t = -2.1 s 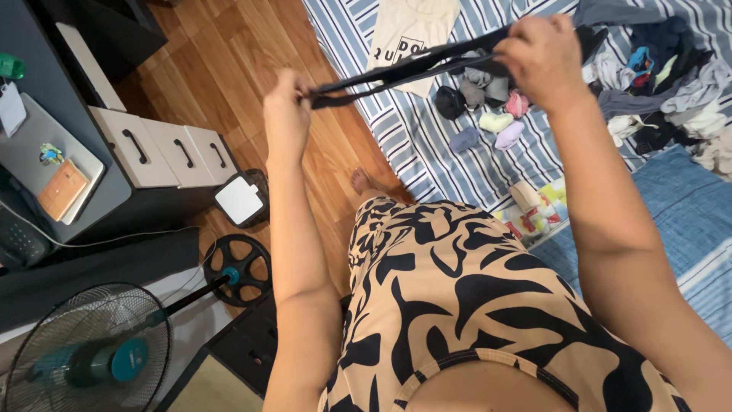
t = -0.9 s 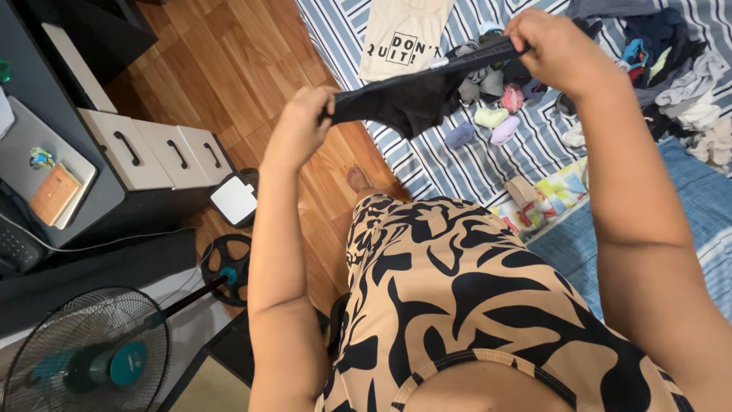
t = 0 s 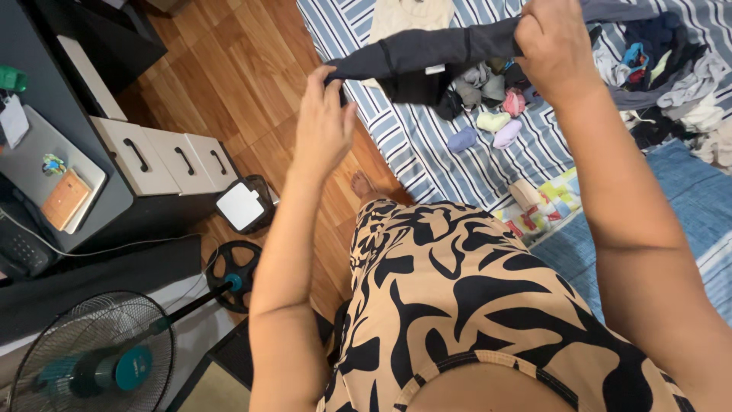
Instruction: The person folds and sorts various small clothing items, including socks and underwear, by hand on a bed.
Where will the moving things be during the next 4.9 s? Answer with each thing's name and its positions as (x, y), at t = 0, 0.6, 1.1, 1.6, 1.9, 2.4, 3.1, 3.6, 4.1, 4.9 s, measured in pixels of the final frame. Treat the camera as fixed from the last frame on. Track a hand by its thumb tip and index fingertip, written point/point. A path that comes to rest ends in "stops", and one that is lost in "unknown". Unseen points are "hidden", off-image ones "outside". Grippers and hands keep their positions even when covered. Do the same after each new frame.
dark gray underwear: (426, 59) (435, 83) (422, 107) (426, 89) (429, 100) (435, 109) (406, 109) (429, 88) (435, 114) (458, 105)
left hand: (354, 107)/(341, 83) (367, 82)/(376, 76) (398, 83)/(417, 84) (427, 103)/(422, 76) (390, 99)/(410, 87) (410, 118)/(395, 70) (395, 97)/(387, 80) (414, 101)/(412, 88) (429, 123)/(430, 93) (463, 134)/(449, 104)
right hand: (520, 46)/(527, 37) (461, 65)/(495, 58) (426, 111)/(425, 106) (445, 95)/(443, 93) (450, 77)/(458, 65) (457, 89)/(452, 81) (419, 109)/(434, 86) (423, 95)/(435, 72) (426, 125)/(430, 99) (466, 99)/(455, 67)

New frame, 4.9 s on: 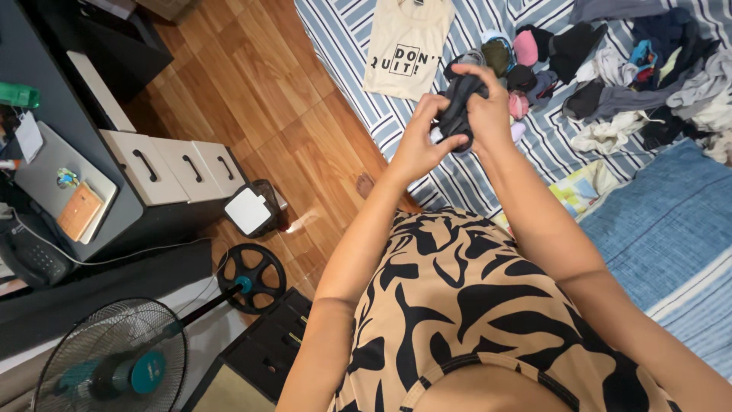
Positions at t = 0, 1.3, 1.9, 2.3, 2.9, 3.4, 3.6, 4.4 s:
dark gray underwear: (460, 109) (462, 100) (472, 113) (496, 95) (506, 81) stops
pale lavender-gray underwear: (613, 66) (613, 66) (613, 66) (613, 66) (608, 74) (602, 52) (537, 36) (400, 80)
left hand: (466, 138)/(451, 108) (446, 114)/(433, 114) (451, 109)/(455, 101) (472, 109)/(470, 92) (464, 125)/(467, 114) (504, 117)/(510, 90) (508, 95)/(519, 53) (404, 97)/(377, 57)
right hand: (468, 102)/(456, 71) (489, 90)/(492, 93) (472, 122)/(482, 102) (503, 100)/(513, 96) (575, 90)/(583, 78) (562, 75)/(559, 70) (532, 73)/(529, 60) (406, 63)/(404, 56)

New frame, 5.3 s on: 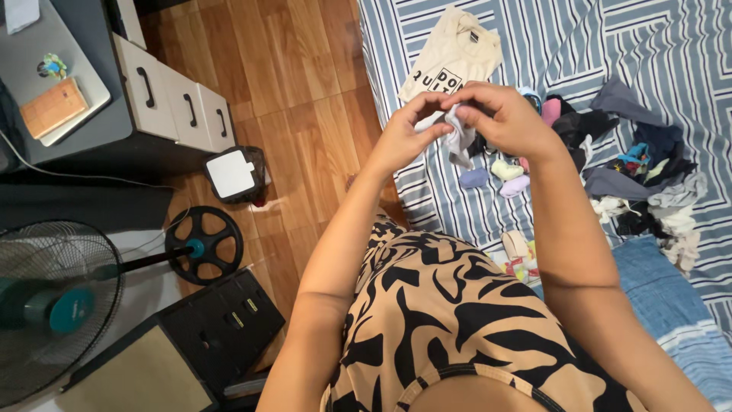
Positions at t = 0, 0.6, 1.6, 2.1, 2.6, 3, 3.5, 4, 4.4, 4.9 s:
pale lavender-gray underwear: (457, 132) (459, 121) (473, 111) (474, 122) (474, 107) (468, 112) (465, 78) (456, 117) (446, 130) (447, 126)
left hand: (453, 131)/(452, 103) (458, 126)/(450, 103) (393, 132)/(395, 123) (391, 118)/(386, 103) (397, 121)/(401, 112) (393, 125)/(402, 120) (414, 122)/(400, 97) (420, 105)/(444, 109) (423, 117)/(444, 121) (441, 122)/(446, 119)
right hand: (459, 114)/(446, 106) (457, 121)/(451, 105) (549, 103)/(557, 99) (550, 103)/(556, 92) (534, 96)/(536, 99) (528, 108)/(535, 107) (538, 78)/(543, 65) (441, 175)/(434, 170) (453, 157)/(441, 154) (459, 137)/(462, 136)

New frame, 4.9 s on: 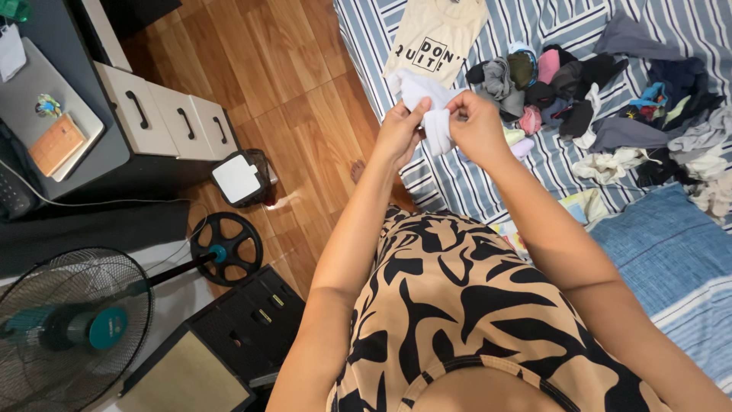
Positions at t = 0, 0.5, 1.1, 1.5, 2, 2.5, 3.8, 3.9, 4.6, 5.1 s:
pale lavender-gray underwear: (428, 108) (439, 123) (449, 118) (431, 112) (440, 116) (444, 113) (456, 109) (455, 111) (510, 104) (521, 90)
left hand: (426, 102)/(431, 98) (423, 110)/(441, 108) (434, 119)/(424, 85) (431, 111)/(421, 82) (435, 117)/(427, 107) (433, 108)/(429, 92) (433, 97)/(437, 87) (431, 95)/(431, 86) (482, 128)/(493, 105) (491, 91)/(494, 90)
right hand: (445, 116)/(448, 114) (459, 117)/(459, 116) (462, 113)/(455, 103) (429, 144)/(436, 124) (438, 129)/(448, 104) (448, 117)/(452, 93) (457, 135)/(459, 113) (458, 152)/(456, 119) (522, 106)/(530, 96) (496, 115)/(512, 100)

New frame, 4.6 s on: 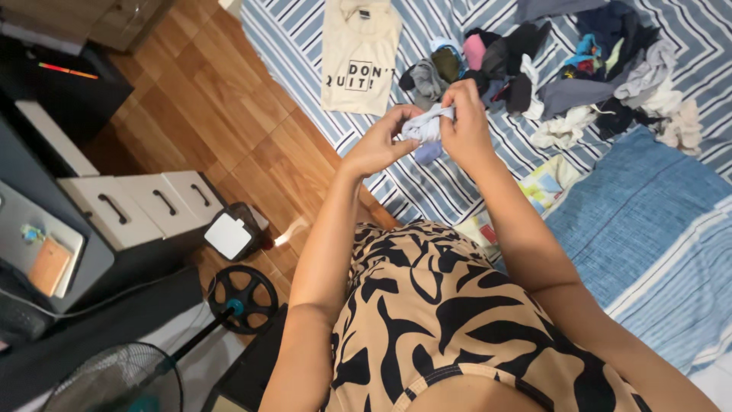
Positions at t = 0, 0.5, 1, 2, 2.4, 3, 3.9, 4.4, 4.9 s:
pale lavender-gray underwear: (424, 125) (439, 99) (457, 85) (463, 101) stops
white underwear: (564, 128) (564, 128) (564, 128) (556, 93) (453, 119) (404, 143) (365, 137) (331, 113) (319, 132)
left hand: (417, 144)/(419, 120) (419, 101)/(421, 100) (421, 118)/(425, 106) (413, 132)/(418, 121) (443, 89)/(445, 66) (398, 172)/(401, 156) (390, 118)/(352, 88) (323, 102)/(322, 93) (249, 136)/(255, 130)
right hand: (447, 112)/(449, 103) (431, 123)/(441, 104) (451, 101)/(463, 86) (529, 105)/(535, 90) (470, 102)/(465, 80) (428, 107)/(415, 97) (387, 106)/(372, 95) (360, 119)/(359, 67) (392, 125)/(390, 104)

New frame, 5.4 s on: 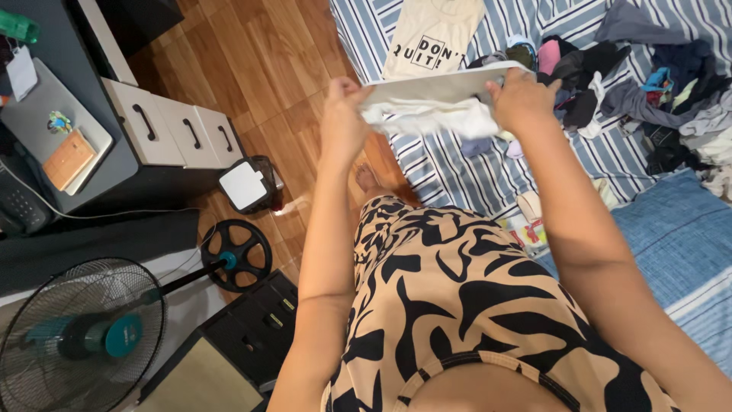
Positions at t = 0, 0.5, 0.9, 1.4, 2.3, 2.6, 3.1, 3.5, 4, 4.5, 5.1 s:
white underwear: (432, 103) (430, 102) (423, 105) (446, 94) (461, 95) (469, 86) (470, 81) (459, 73) (432, 106) (439, 90) (446, 98)
left hand: (356, 113)/(373, 89) (342, 115)/(357, 99) (326, 103)/(334, 103) (351, 98)/(344, 96) (379, 122)/(377, 102) (381, 122)/(388, 113) (385, 113)/(382, 99) (389, 120)/(393, 97) (402, 81)/(422, 76) (426, 91)/(437, 83) (429, 114)/(429, 94)
right hand: (489, 84)/(515, 73) (500, 83)/(514, 90) (514, 87)/(513, 81) (535, 73)/(553, 61) (542, 84)/(547, 68) (547, 73)/(561, 73) (556, 48)/(558, 39) (555, 57)/(550, 45) (440, 160)/(439, 158) (447, 116)/(447, 102) (444, 114)/(449, 104)

